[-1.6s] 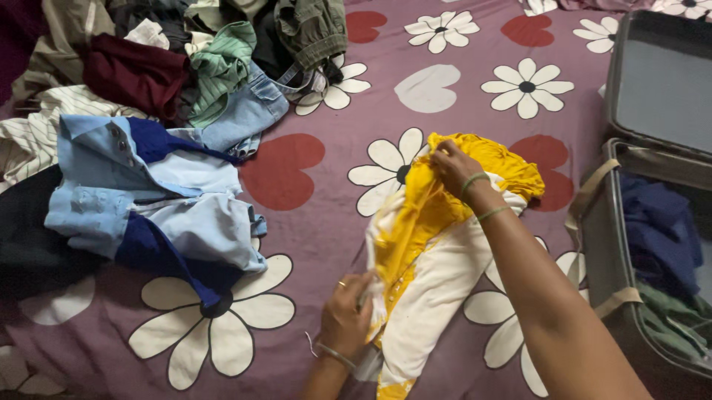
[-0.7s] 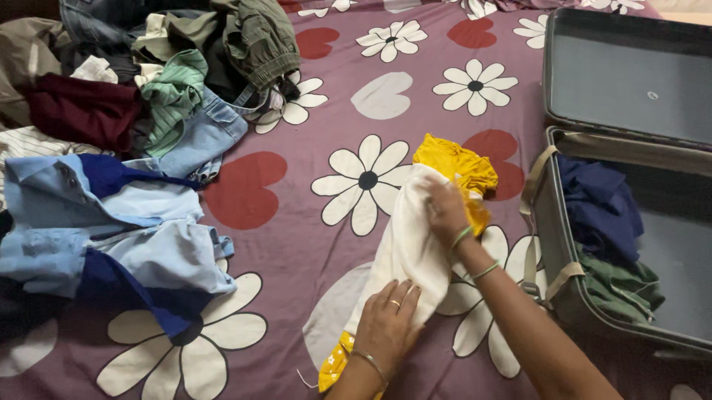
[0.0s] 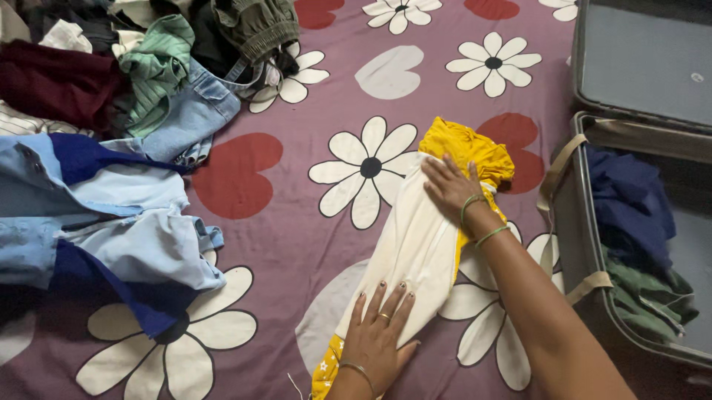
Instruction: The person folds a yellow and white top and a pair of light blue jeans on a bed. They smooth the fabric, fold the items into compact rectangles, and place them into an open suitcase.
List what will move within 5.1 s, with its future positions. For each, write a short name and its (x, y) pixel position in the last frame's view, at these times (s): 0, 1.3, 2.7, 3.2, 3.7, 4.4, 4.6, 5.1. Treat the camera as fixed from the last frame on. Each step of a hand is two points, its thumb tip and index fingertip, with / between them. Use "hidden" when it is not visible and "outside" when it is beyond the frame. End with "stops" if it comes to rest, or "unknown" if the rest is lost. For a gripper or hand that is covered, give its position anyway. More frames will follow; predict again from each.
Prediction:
yellow and white top: (417, 244) (418, 254) (422, 242) (417, 239) (407, 254) (410, 276) (412, 280) (419, 281)
left hand: (417, 346)/(411, 294) (421, 353)/(415, 300) (441, 328)/(430, 277) (440, 329)/(431, 277) (438, 330)/(428, 279) (430, 344)/(415, 311) (433, 321)/(424, 313) (427, 236)/(429, 211)
right hand: (427, 185)/(425, 164) (405, 214)/(407, 185) (494, 164)/(516, 155) (463, 154)/(467, 152) (451, 203)/(448, 192) (427, 297)/(421, 288) (423, 303)/(418, 293) (463, 261)/(453, 249)

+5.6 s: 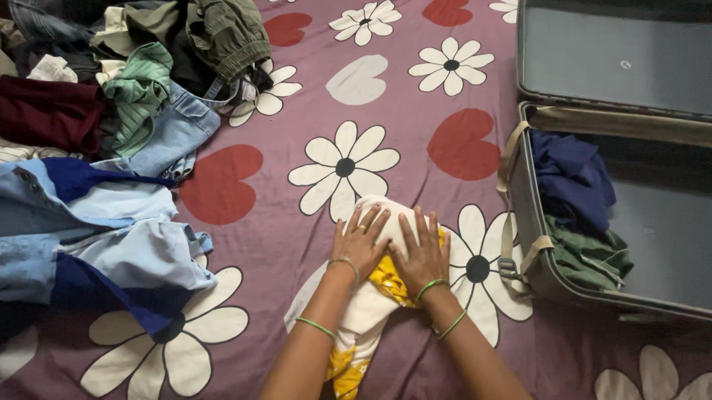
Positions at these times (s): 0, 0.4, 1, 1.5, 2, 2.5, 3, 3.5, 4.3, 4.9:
yellow and white top: (387, 272) (385, 272) (384, 268) (380, 272) (383, 269) (391, 239) (392, 239) (391, 238) (394, 238) (387, 234)
left hand: (387, 240)/(387, 211) (388, 242)/(387, 213) (373, 274)/(382, 241) (371, 266)/(382, 242) (365, 256)/(375, 251) (351, 217)/(369, 232) (390, 235)/(379, 193) (390, 216)/(395, 195) (391, 223)/(397, 201) (372, 245)/(330, 235)
right hand: (391, 246)/(403, 215) (391, 250)/(403, 218) (383, 280)/(386, 250) (373, 300)/(376, 263) (351, 361)/(338, 332) (419, 222)/(414, 221) (433, 212)/(434, 193) (398, 216)/(406, 194) (397, 225)/(405, 202) (400, 223)/(404, 205)

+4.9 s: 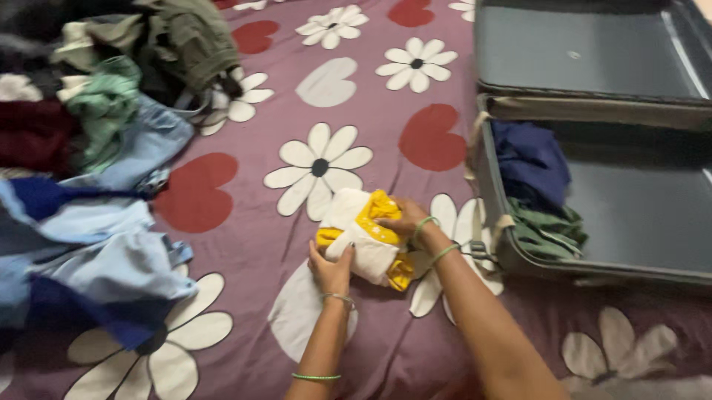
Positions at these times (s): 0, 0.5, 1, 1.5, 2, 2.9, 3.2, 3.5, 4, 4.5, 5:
yellow and white top: (365, 236) (365, 245) (370, 253) (368, 253) (428, 201) (633, 196) (626, 213) (616, 226) (643, 226) (607, 222) (594, 218)
left hand: (351, 246)/(309, 241) (344, 243)/(337, 240) (355, 255)/(332, 237) (355, 254)/(332, 242) (397, 205)/(365, 185) (596, 200)/(550, 175) (591, 221)/(541, 194) (578, 240)/(540, 202) (596, 244)/(597, 197) (572, 257)/(581, 230) (560, 252)/(574, 225)
right hand: (377, 224)/(379, 207) (377, 226)/(385, 223) (387, 259)/(393, 232) (382, 258)/(395, 232) (434, 208)/(448, 181) (634, 213)/(645, 195) (632, 227)/(652, 209) (623, 239)/(652, 220) (635, 229)/(647, 198) (606, 253)/(589, 226) (596, 247)/(581, 228)

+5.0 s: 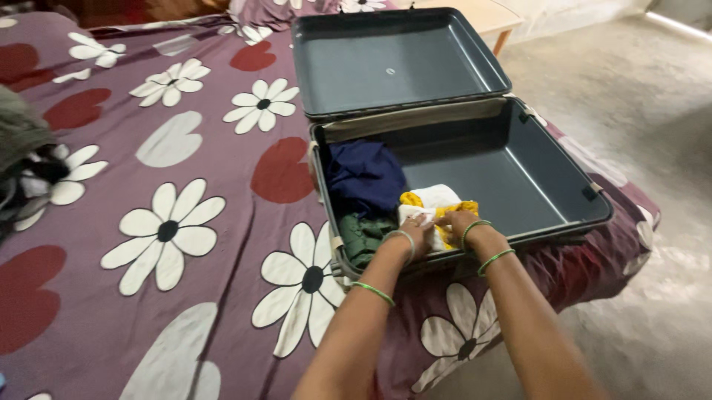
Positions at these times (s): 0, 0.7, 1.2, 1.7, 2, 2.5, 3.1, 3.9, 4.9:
yellow and white top: (435, 214) (436, 253) stops
light blue jeans with darker blue trim: outside outside outside outside outside outside outside outside (166, 264)
left hand: (428, 249)/(434, 221) (370, 213)/(365, 185) (206, 297)/(194, 267) (55, 380)/(33, 348) outside outside (275, 317)/(271, 286) (123, 370)/(92, 371) (179, 331)/(175, 320)
right hand: (450, 238)/(437, 223) (371, 218)/(364, 190) (211, 291)/(204, 269) (63, 366)/(49, 348) outside (20, 375)/(16, 364) (286, 296)/(282, 287) outside (295, 153)/(290, 151)

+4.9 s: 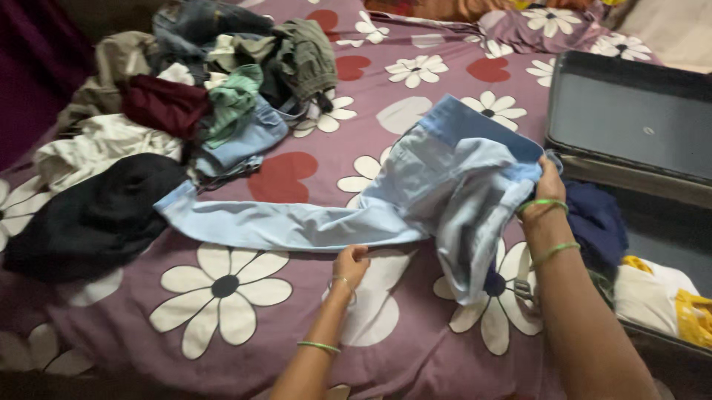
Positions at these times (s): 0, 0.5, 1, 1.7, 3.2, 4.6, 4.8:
light blue jeans with darker blue trim: (428, 200) (410, 215) (415, 211) (411, 228) (417, 231) (414, 223) (411, 224)
left hand: (367, 257)/(367, 248) (391, 260)/(383, 245) (358, 233)/(378, 236) (284, 270)/(284, 258) (195, 311)/(170, 308) (354, 251)/(362, 233) (359, 247)/(365, 230)
right hand: (540, 157)/(532, 154) (479, 179)/(482, 174) (436, 266)/(429, 224) (419, 358)/(401, 325) (470, 320)/(473, 317) (460, 199)/(495, 179) (464, 201)/(482, 195)

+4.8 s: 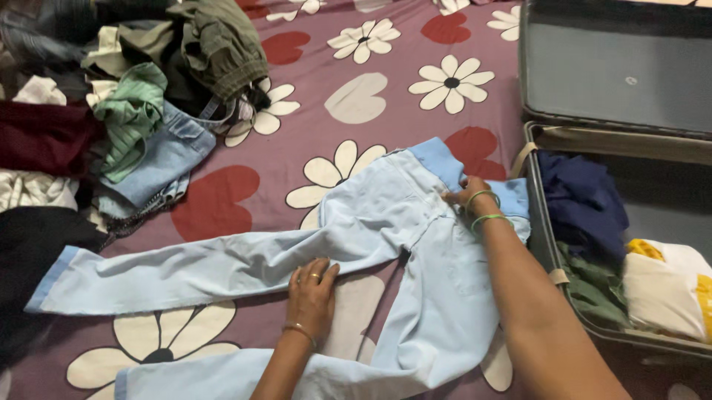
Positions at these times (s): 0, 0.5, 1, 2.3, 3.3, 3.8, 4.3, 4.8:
light blue jeans with darker blue trim: (389, 242) (397, 234) (388, 240) (400, 246) (392, 272) (384, 276) (371, 278) (372, 255)
left hand: (330, 288)/(335, 266) (370, 261)/(376, 252) (366, 295)/(369, 259) (333, 328)/(335, 305) outside outside outside outside
right hand: (445, 197)/(464, 186) (480, 133)/(491, 126) (439, 239)/(454, 213) (420, 311)/(421, 281) (422, 337)/(412, 305) (318, 376)/(314, 342) (377, 366)/(378, 334) (501, 249)/(509, 233)

